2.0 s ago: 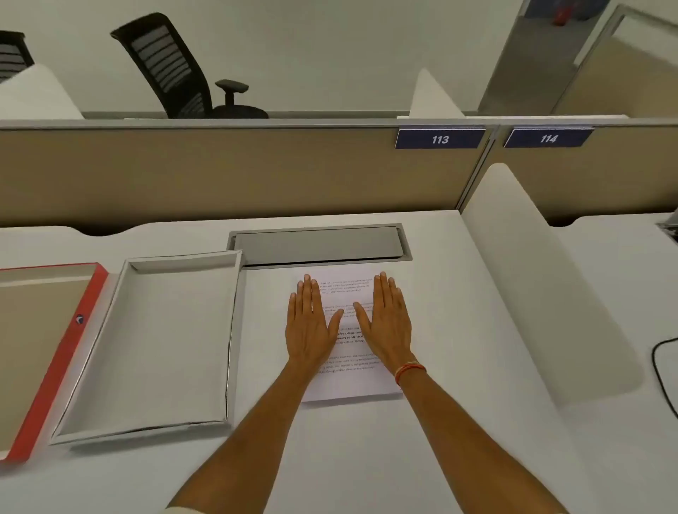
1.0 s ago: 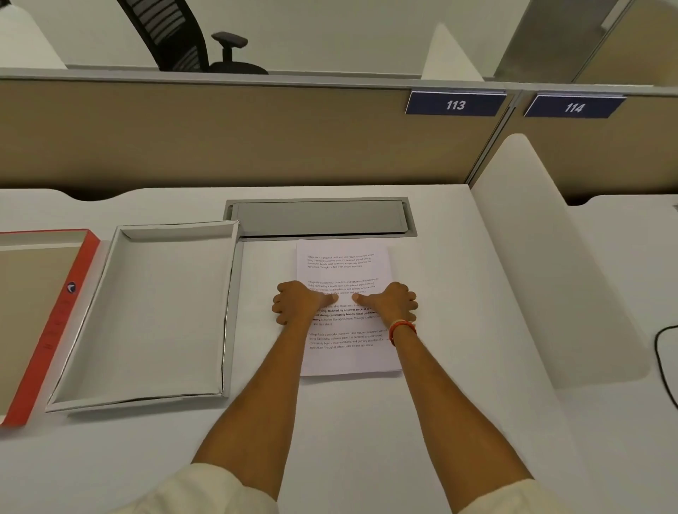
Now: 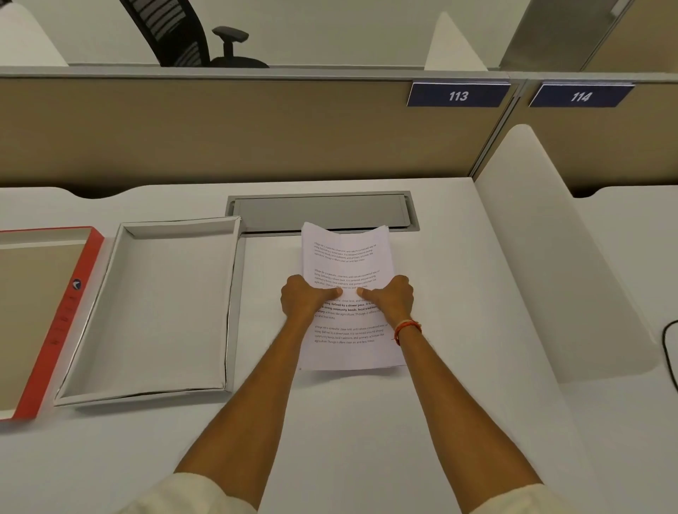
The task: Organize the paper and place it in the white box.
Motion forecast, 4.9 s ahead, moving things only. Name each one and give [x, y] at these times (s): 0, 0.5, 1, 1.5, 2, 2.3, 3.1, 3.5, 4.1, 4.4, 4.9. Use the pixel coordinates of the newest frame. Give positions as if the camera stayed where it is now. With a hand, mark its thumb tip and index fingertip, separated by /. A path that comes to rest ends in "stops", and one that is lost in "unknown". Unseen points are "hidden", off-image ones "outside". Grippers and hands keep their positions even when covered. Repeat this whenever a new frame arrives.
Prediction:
stack of printed paper: [350, 296] [354, 249] [359, 255] [358, 258] [357, 248] [350, 259] [274, 283] [189, 291] [153, 299] stops
left hand: [338, 288]/[315, 286] [337, 253]/[312, 241] [339, 258]/[313, 239] [337, 261]/[305, 241] [337, 253]/[309, 236] [332, 254]/[304, 244] [253, 269]/[230, 261] [172, 279]/[150, 275] [140, 292]/[123, 285] [142, 293]/[125, 286] [145, 296]/[133, 288]
right hand: [357, 289]/[385, 286] [368, 250]/[401, 240] [368, 259]/[405, 242] [367, 263]/[407, 241] [370, 256]/[401, 242] [363, 255]/[396, 248] [284, 270]/[314, 263] [202, 279]/[236, 269] [167, 289]/[202, 279] [171, 288]/[202, 281] [179, 290]/[204, 281]

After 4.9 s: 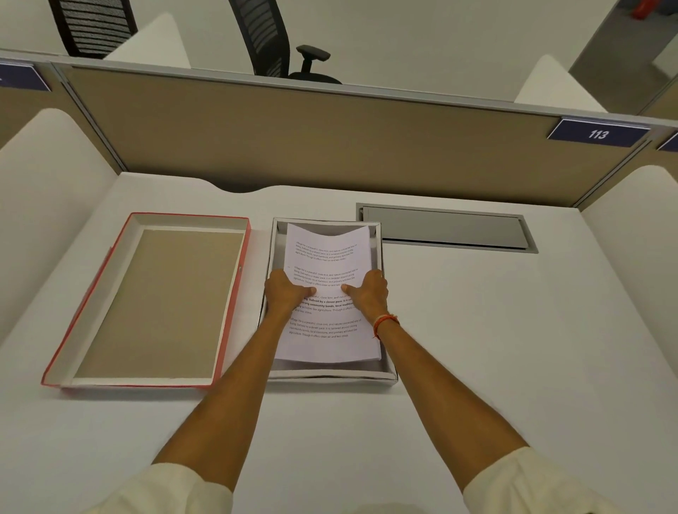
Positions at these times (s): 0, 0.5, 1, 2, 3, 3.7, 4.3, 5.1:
left hand: [315, 287]/[299, 278] [314, 290]/[298, 280] [312, 289]/[295, 281] [312, 289]/[289, 278] [310, 291]/[288, 283] [312, 292]/[288, 278] [338, 334]/[331, 327] [336, 327]/[327, 327]
right hand: [343, 285]/[361, 279] [349, 287]/[361, 283] [350, 287]/[363, 283] [350, 290]/[362, 283] [351, 294]/[367, 284] [355, 286]/[363, 279] [344, 237]/[337, 223] [330, 229]/[333, 238]

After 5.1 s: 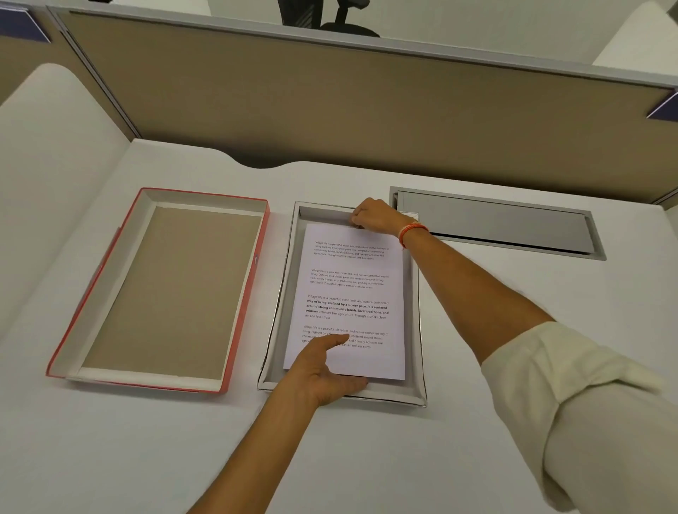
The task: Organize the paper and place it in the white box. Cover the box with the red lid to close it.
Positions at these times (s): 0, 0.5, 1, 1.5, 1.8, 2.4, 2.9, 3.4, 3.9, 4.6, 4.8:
red box lid: [173, 286] [173, 286] [173, 286] [173, 286] [173, 286] [173, 286] [170, 297] [166, 287] [142, 258] [221, 245] [236, 243]
left hand: [360, 343]/[349, 340] [359, 343]/[348, 337] [359, 343]/[349, 339] [354, 337]/[350, 336] [344, 330]/[354, 339] [147, 320]/[159, 361] [105, 373]/[59, 403] [109, 363]/[74, 369] [115, 330]/[82, 315] [221, 351]/[178, 319] [150, 327]/[155, 277]
right hand: [359, 220]/[362, 229] [356, 226]/[359, 228] [355, 228]/[360, 231] [358, 224]/[361, 230] [362, 217]/[370, 227] [275, 250]/[279, 241] [225, 323]/[237, 305] [243, 316]/[238, 301] [215, 254]/[238, 239] [209, 184]/[220, 194] [224, 190]/[231, 196]

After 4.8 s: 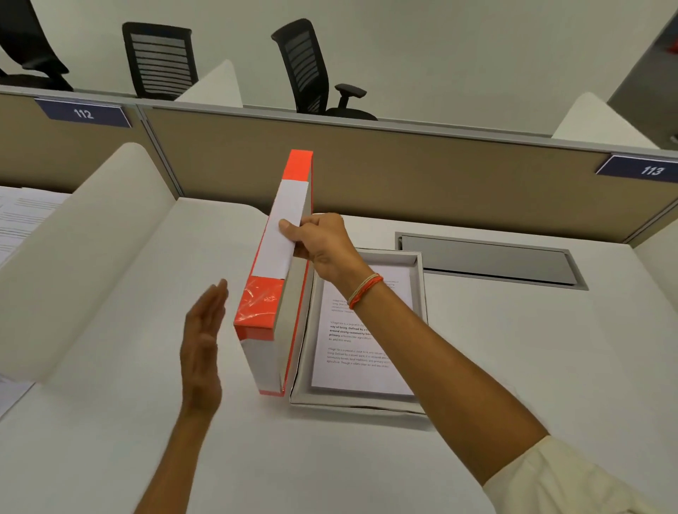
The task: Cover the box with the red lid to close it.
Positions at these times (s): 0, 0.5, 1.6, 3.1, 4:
red box lid: [278, 271] [320, 270] [371, 323] [370, 327] [370, 328]
left hand: [224, 326]/[223, 292] [266, 285]/[283, 291] [318, 316]/[303, 292] [347, 314]/[328, 286] [349, 317]/[329, 288]
right hand: [280, 225]/[283, 231] [382, 232]/[374, 236] [431, 319]/[436, 306] [395, 321]/[415, 296] [394, 323]/[415, 296]

